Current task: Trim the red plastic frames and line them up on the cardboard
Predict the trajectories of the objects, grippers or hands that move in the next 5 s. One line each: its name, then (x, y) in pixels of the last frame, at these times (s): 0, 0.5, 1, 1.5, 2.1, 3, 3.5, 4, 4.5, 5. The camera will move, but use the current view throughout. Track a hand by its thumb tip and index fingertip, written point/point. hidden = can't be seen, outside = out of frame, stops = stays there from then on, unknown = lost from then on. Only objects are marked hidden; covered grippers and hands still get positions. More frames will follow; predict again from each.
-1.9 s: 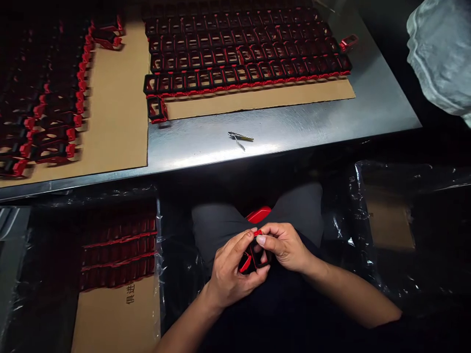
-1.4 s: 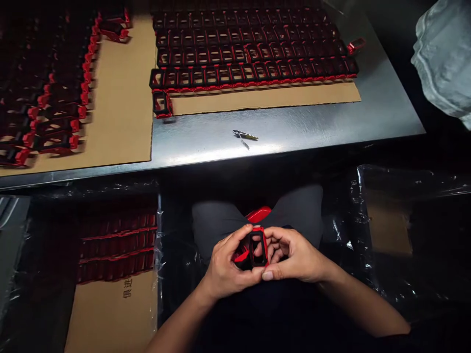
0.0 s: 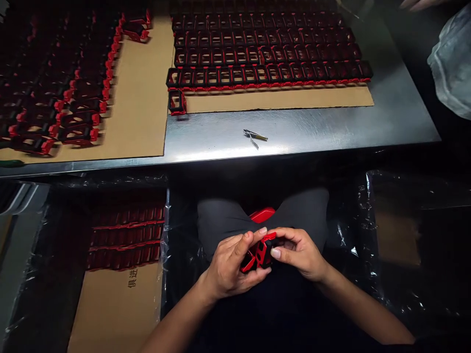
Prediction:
red and black plastic frame: (265, 250) (266, 247) (265, 243) (251, 253) (254, 251) (247, 250) (118, 292) (144, 288) hidden hidden
red and black plastic frame: (248, 261) (247, 257) (252, 255) (238, 260) (240, 259) (235, 259) (244, 250) (254, 242) (263, 234) (262, 242)
left hand: (267, 264)/(254, 235) (275, 270)/(256, 225) (266, 259)/(265, 225) (262, 281)/(246, 230) (264, 278)/(247, 229) (264, 278)/(242, 229) (131, 273)/(135, 276) (143, 270)/(146, 265) (256, 211)/(263, 216) (251, 227)/(262, 218)
right hand: (270, 252)/(262, 238) (273, 249)/(257, 245) (263, 252)/(256, 242) (260, 258)/(251, 241) (262, 253)/(252, 239) (261, 256)/(253, 242) (269, 235)/(267, 225) (258, 238)/(258, 229) (251, 255)/(260, 247) (249, 265)/(261, 257)

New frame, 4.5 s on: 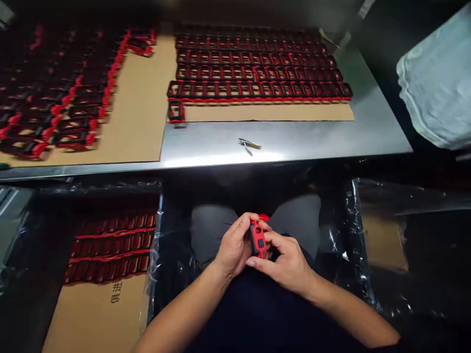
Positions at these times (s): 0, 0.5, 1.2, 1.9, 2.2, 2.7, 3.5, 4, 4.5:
red and black plastic frame: (258, 238) (256, 247) (257, 249) (260, 252) (259, 250) (259, 249) (260, 251) (253, 240) (252, 244)
left hand: (251, 215)/(258, 221) (246, 231)/(257, 223) (261, 258)/(257, 222) (263, 267)/(256, 224) (263, 269)/(258, 224) (264, 266)/(257, 223) (262, 267)/(259, 226) (250, 253)/(248, 219) (259, 256)/(242, 218)
right hand: (246, 260)/(254, 252) (244, 269)/(256, 262) (257, 265)/(255, 264) (266, 248)/(256, 245) (264, 248)/(254, 246) (264, 247)/(253, 242) (264, 235)/(264, 257) (259, 256)/(258, 254) (259, 258)/(255, 257)

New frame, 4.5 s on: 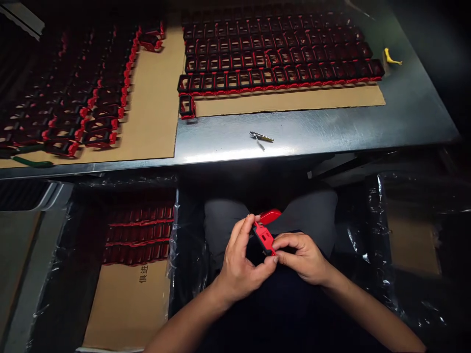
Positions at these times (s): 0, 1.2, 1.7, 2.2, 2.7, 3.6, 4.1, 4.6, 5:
red and black plastic frame: (263, 240) (268, 250) (267, 247) (266, 239) (251, 247) (262, 261) (263, 262) (263, 261) (260, 254)
left hand: (271, 253)/(253, 214) (272, 256)/(245, 250) (278, 265)/(239, 222) (266, 246)/(262, 221) (261, 263)/(243, 225) (268, 268)/(261, 249) (267, 268)/(263, 247) (268, 266)/(263, 246) (267, 268)/(253, 232)
right hand: (270, 255)/(266, 254) (275, 251)/(264, 247) (273, 244)/(262, 251) (264, 249)/(262, 233) (262, 249)/(256, 241) (264, 255)/(262, 266) (268, 258)/(262, 265) (271, 256)/(269, 267) (279, 252)/(258, 238)

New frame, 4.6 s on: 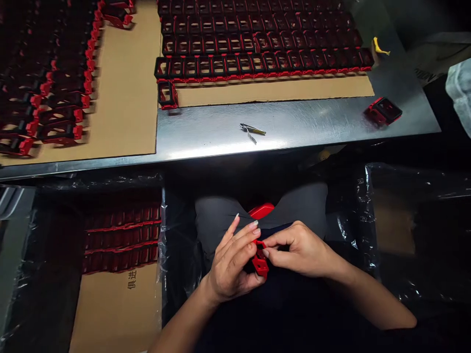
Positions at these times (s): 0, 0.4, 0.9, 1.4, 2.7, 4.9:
red and black plastic frame: (259, 259) (256, 252) (249, 247) (234, 242) (251, 236) hidden
left hand: (264, 263)/(259, 244) (263, 264)/(247, 230) (256, 263)/(240, 224) (250, 261)/(222, 222) (262, 260)/(241, 217) (161, 212)/(165, 201)
right hand: (266, 253)/(265, 264) (274, 247)/(253, 235) (272, 216)/(267, 204) (248, 259)/(233, 245) (261, 257)/(254, 236) (233, 82)/(232, 83)

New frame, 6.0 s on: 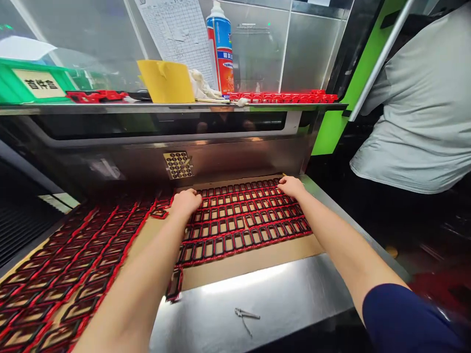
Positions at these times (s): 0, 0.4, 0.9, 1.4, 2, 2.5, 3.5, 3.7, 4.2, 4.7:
bunch of red and black frames: (247, 186) (250, 183) (257, 184) (258, 184) (264, 174) (243, 284) (214, 275) stops
bunch of red and black frames: (271, 183) (270, 185) (272, 186) (270, 186) (293, 184) (278, 263) (257, 259) stops
left hand: (200, 196)/(196, 194) (249, 181)/(240, 182) (260, 182)/(249, 181) (260, 185)/(253, 184) (262, 179)/(253, 173) (243, 274)/(231, 267) (203, 222)/(198, 222) (195, 195)/(194, 196) (214, 191)/(197, 189) (215, 186)/(205, 185)
right hand: (277, 185)/(281, 184) (266, 182)/(276, 178) (264, 183)/(277, 176) (264, 185)/(274, 181) (289, 187)/(296, 189) (272, 260)/(284, 251) (256, 222)/(262, 224) (242, 194)/(244, 193) (214, 191)/(231, 180) (216, 190)/(226, 185)

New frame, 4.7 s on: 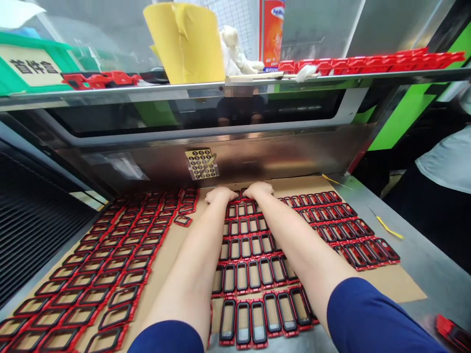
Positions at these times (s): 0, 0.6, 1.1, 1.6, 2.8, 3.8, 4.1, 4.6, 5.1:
bunch of red and black frames: (228, 197) (365, 259) (293, 290) (381, 285) (409, 282) outside outside outside outside
bunch of red and black frames: (249, 195) (367, 289) (340, 292) (343, 289) stops
left hand: (242, 190)/(231, 187) (385, 287)/(345, 245) (320, 318)/(289, 296) (410, 307)/(369, 286) (438, 322)/(416, 288) outside outside outside outside
right hand: (244, 194)/(254, 187) (365, 293)/(378, 270) (336, 289)/(354, 263) (394, 285)/(380, 267) (406, 261)/(406, 261) (414, 271)/(422, 277) outside unknown

